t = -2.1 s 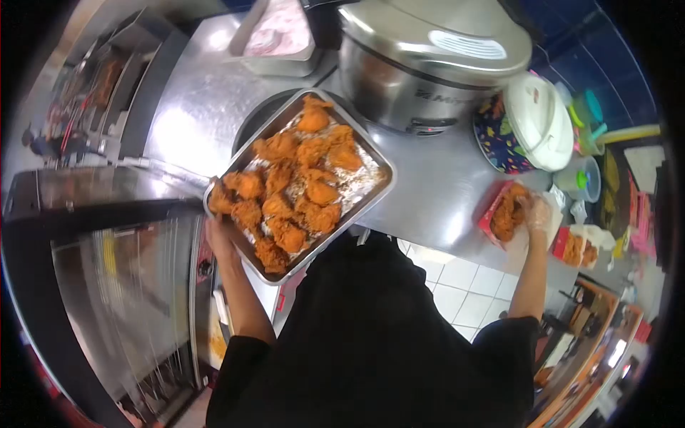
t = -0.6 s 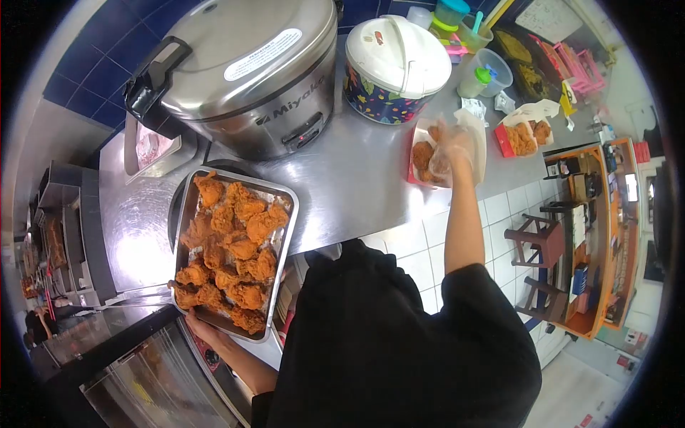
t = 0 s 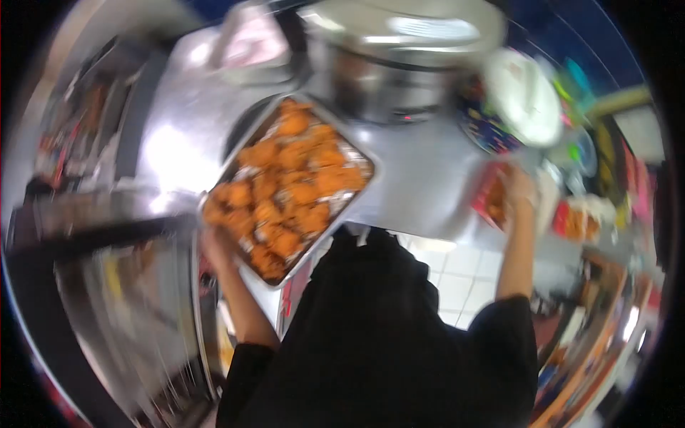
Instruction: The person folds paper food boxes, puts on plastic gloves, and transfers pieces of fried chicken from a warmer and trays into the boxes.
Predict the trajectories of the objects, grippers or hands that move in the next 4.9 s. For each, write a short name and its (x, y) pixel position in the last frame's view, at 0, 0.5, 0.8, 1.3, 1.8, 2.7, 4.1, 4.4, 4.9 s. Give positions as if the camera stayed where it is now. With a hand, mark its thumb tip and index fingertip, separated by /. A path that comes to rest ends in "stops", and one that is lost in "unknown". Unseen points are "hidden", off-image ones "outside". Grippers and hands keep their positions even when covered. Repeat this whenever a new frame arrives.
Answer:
metal tray of fried chicken: (287, 188) (277, 197) (278, 199) (267, 217) (265, 233) (267, 237) (228, 281) (198, 301) (153, 296)
sliding glass warmer door: (126, 305) (126, 305) (126, 305) (123, 351) (129, 383) (122, 339) (183, 410) stops
clear plastic glove: (519, 188) (380, 232) (360, 233) (371, 241) (369, 260) (355, 302) (318, 312) (270, 334) (213, 289)
left hand: (211, 226)/(214, 223) (217, 243)/(223, 242) (214, 262)/(220, 258) (117, 322)/(105, 348) (139, 391)/(134, 409) (123, 253)/(102, 255) (248, 336)/(249, 327) (197, 338)/(204, 335) (161, 336)/(171, 331)
right hand: (502, 172)/(506, 166) (350, 212)/(351, 211) (339, 205)/(339, 199) (346, 225)/(341, 215) (347, 247)/(338, 231) (335, 274)/(331, 255) (297, 297)/(286, 274) (245, 320)/(236, 308) (177, 278)/(177, 267)

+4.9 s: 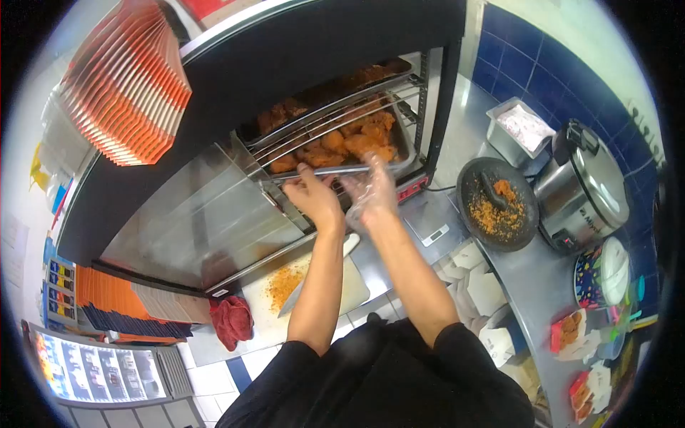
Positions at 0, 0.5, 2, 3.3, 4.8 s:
clear plastic glove: (372, 195) (412, 198) hidden (156, 287) hidden
left hand: (300, 163)/(305, 174) (337, 138)/(342, 144) (137, 378)/(137, 376) (165, 161)/(177, 156) (231, 101)/(249, 93)
right hand: (371, 155)/(366, 155) (391, 171)/(384, 190) (220, 333)/(223, 334) (160, 280)/(159, 283) (142, 260)/(142, 259)

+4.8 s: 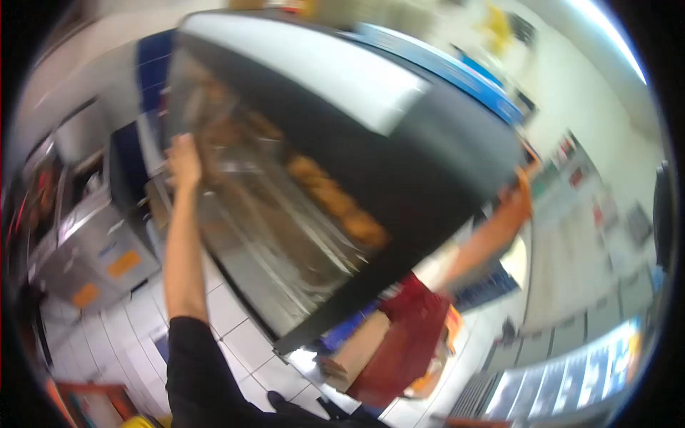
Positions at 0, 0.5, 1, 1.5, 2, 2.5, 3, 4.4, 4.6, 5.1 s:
clear plastic glove: hidden (456, 417) (507, 359) (534, 279) (497, 202) (437, 154) (386, 127) (326, 180) stops
left hand: (186, 139)/(175, 137) (284, 365)/(270, 354) (408, 383)/(396, 380) (527, 264)/(524, 264) (486, 194)/(486, 195) (423, 153)/(423, 159) (357, 149)/(356, 155) (388, 208)/(387, 214) (362, 158)/(356, 162) (373, 110)/(361, 105)
right hand: outside (458, 407)/(456, 410) (520, 344)/(500, 348) (547, 267)/(530, 264) (502, 191)/(490, 195) (444, 136)/(433, 147) (389, 104)/(375, 117) (332, 148)/(324, 152) (351, 137)/(345, 140) (360, 110)/(352, 121)

